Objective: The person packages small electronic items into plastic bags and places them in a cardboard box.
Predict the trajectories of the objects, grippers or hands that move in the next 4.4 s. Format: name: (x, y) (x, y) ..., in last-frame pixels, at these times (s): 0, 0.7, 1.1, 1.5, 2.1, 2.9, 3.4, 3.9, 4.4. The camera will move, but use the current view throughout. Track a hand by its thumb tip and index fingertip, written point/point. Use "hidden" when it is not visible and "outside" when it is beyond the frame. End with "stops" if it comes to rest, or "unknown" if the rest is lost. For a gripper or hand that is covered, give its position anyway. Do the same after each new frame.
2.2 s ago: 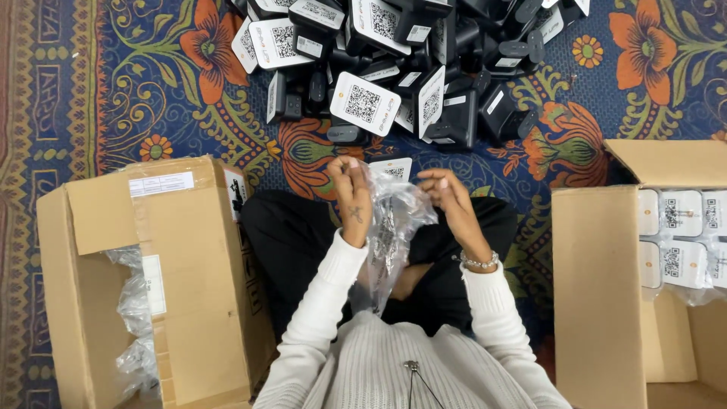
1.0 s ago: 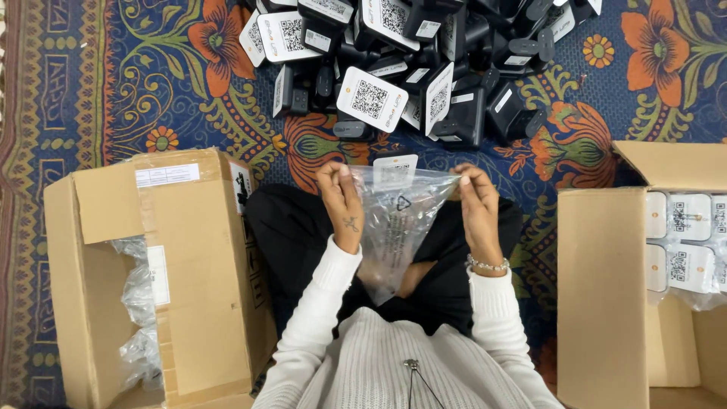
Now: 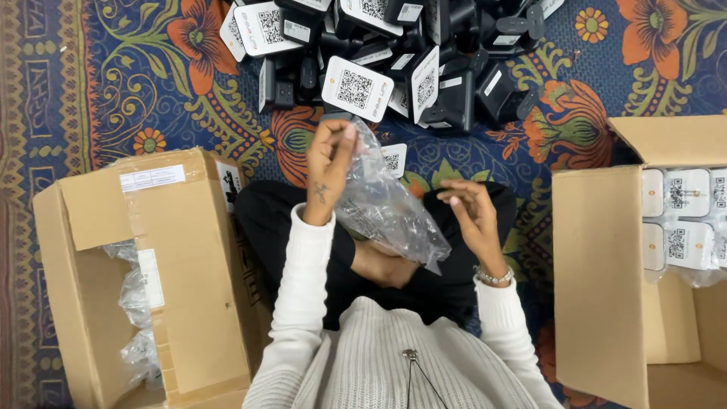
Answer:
clear plastic bag: (384, 204) (409, 209) (433, 212) (459, 186) (452, 185) (422, 193) (407, 213) (393, 174) (374, 150)
left hand: (355, 132)/(358, 132) (322, 143)/(323, 143) (349, 164)/(354, 157) (393, 167)/(389, 142) (389, 169)/(387, 146) (355, 209)/(359, 222) (353, 229)/(357, 199) (335, 190)/(333, 171) (303, 174)/(280, 135)
right hand: (452, 199)/(455, 184) (490, 201)/(499, 200) (503, 183)/(519, 185) (537, 182)/(524, 185) (503, 206)/(511, 205) (488, 201)/(494, 204) (460, 206)/(457, 213) (461, 157)/(443, 160) (449, 136)/(444, 132)

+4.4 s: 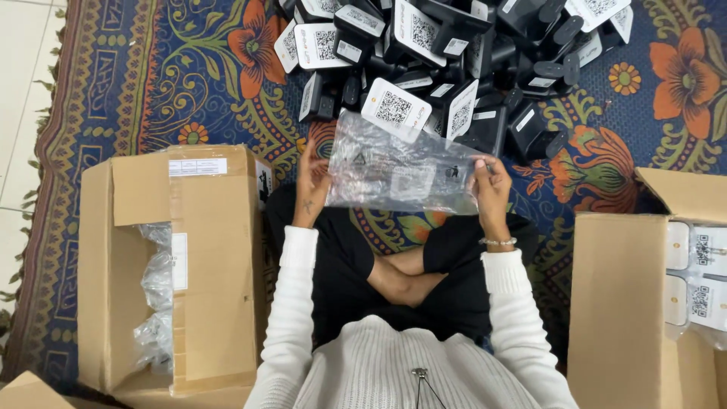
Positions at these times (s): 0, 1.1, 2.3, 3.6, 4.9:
clear plastic bag: (403, 168) (382, 156) (355, 166) (386, 189) (414, 201)
black device with white QR code face: (412, 182) (412, 182) (426, 192) (460, 218) (411, 195)
left hand: (334, 181)/(319, 143) (387, 191)/(385, 189) (373, 170)/(377, 134) (416, 231)/(428, 180) (421, 227)/(433, 213)
right hand: (477, 164)/(472, 161) (391, 191)/(391, 153) (438, 183)/(454, 181) (479, 222)/(482, 208) (429, 207)/(421, 201)

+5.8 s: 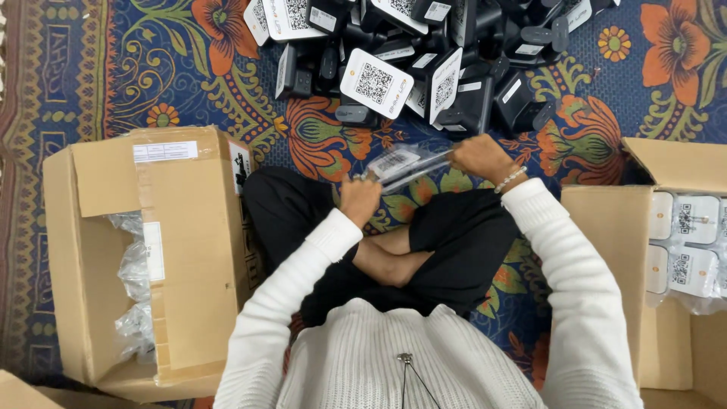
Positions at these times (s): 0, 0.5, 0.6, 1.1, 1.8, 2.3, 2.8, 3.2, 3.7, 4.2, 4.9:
clear plastic bag: (409, 165) (409, 167) (410, 166) (405, 171) (408, 177) (387, 185) (408, 191) (651, 258) (696, 362) (681, 326) outside
black device with white QR code face: (398, 166) (405, 172) (406, 172) (405, 171) (408, 177) (387, 185) (408, 191) (649, 256) (696, 362) (681, 326) (726, 329)
left hand: (373, 195)/(373, 195) (383, 175)/(383, 157) (385, 172)/(370, 165) (375, 174)/(392, 134) (388, 210)/(397, 186) (375, 190)/(384, 164) (397, 181)/(386, 163) (599, 234)/(609, 212) (584, 324)/(632, 316) (562, 309)/(625, 316) (487, 241)/(510, 227)
right hand: (450, 162)/(454, 158) (434, 168)/(452, 162) (435, 166)/(457, 163) (433, 174)/(421, 152) (406, 183)/(422, 152) (383, 192)/(390, 172) (414, 193)/(418, 183) (627, 269)/(638, 262) (689, 375)/(696, 381) (668, 332)/(681, 340) (701, 268)/outside

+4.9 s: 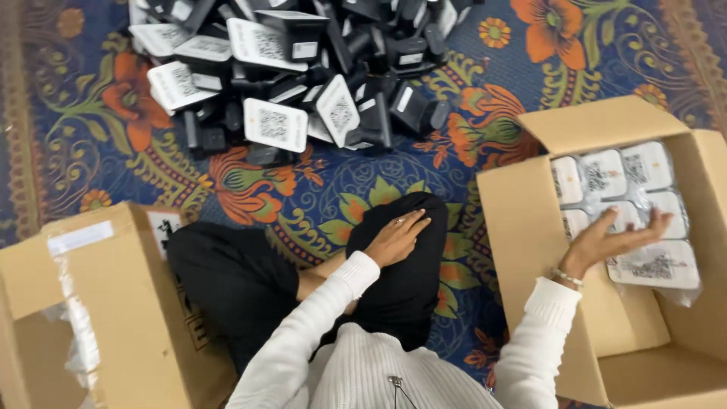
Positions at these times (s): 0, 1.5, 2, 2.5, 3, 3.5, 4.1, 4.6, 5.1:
black device with white QR code face: (417, 110) (358, 194) (297, 194) (291, 210) stops
clear plastic bag: hidden hidden hidden hidden (103, 352) (45, 362) (236, 211) (234, 210) (239, 215)
left hand: (414, 241)/(428, 221) (345, 211)/(328, 192) (285, 193)/(264, 176) (95, 385)/(74, 388) (124, 346)/(117, 338) outside/(16, 402) (155, 254)/(157, 247) (245, 236)/(246, 226) (261, 245)/(264, 241)
right hand: (613, 211)/(660, 211) (369, 177)/(362, 177) (335, 160)/(333, 151) (152, 327)/(131, 323) (167, 359)/(142, 358) (168, 361)/(141, 358) (306, 182)/(306, 171) (302, 198)/(298, 179) (252, 215)/(248, 209)

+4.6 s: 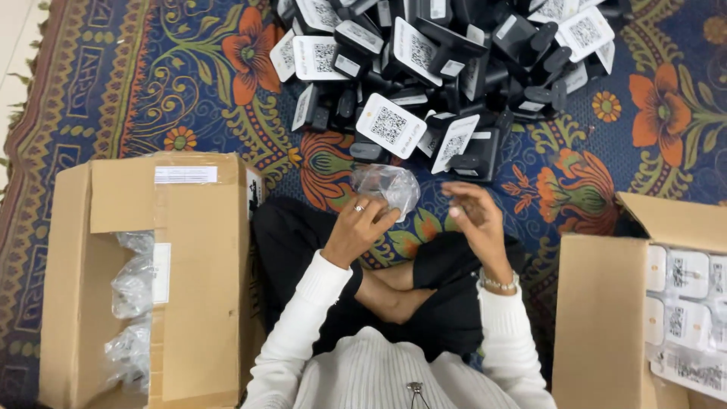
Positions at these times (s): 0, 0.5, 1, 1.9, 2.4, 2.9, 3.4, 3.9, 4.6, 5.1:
clear plastic bag: (386, 190) (399, 197) (406, 198) (443, 234) (436, 241) (436, 244) (437, 250) (398, 239) (441, 252) (479, 239)
left hand: (383, 217)/(396, 209) (399, 232)/(407, 230) (386, 228)/(396, 212) (403, 241)/(396, 235) (381, 229)/(380, 222) (360, 240)/(368, 236) (445, 223)/(445, 203) (356, 181)/(362, 180) (363, 199)/(356, 199) (412, 216)/(419, 198)
right hand: (456, 203)/(460, 184) (426, 203)/(415, 196) (454, 188)/(453, 187) (492, 197)/(495, 198) (488, 196)/(490, 197) (482, 200)/(485, 199) (455, 213)/(459, 207) (453, 255)/(463, 221) (512, 229)/(510, 225) (559, 242)/(554, 238)

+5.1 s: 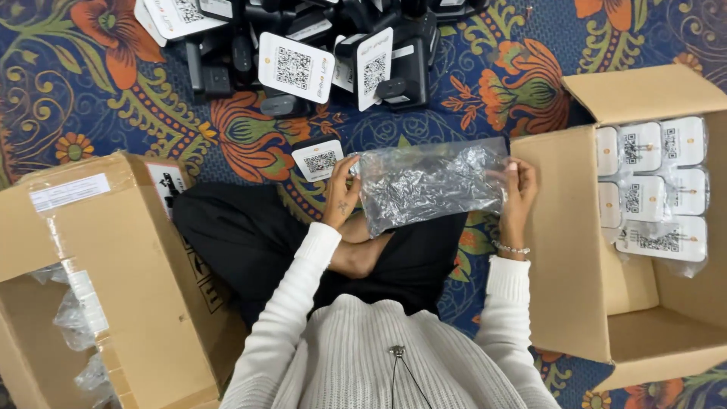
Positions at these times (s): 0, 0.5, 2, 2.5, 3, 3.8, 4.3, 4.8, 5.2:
black device with white QR code face: (318, 160) (318, 160) (318, 160) (318, 160) (318, 160) (318, 160) (340, 164) (417, 167) (408, 175)
clear plastic bag: (432, 184) (435, 173) (415, 196) (413, 201) (326, 145) (230, 127) (277, 165) (299, 166) (264, 164)
left hand: (358, 177)/(359, 156) (366, 180)/(343, 166) (353, 234)/(351, 199) (352, 225)/(350, 202) (241, 208)/(207, 182) (311, 187)/(309, 175) (293, 179)/(284, 149) (300, 176)/(289, 142) (315, 193)/(305, 145)
right hand: (514, 165)/(510, 161) (495, 190)/(497, 187) (465, 188)/(463, 192) (478, 185)/(474, 189) (416, 148)/(411, 146) (321, 174)/(316, 156) (334, 156)/(325, 128) (442, 159)/(440, 156) (423, 163)/(412, 155)

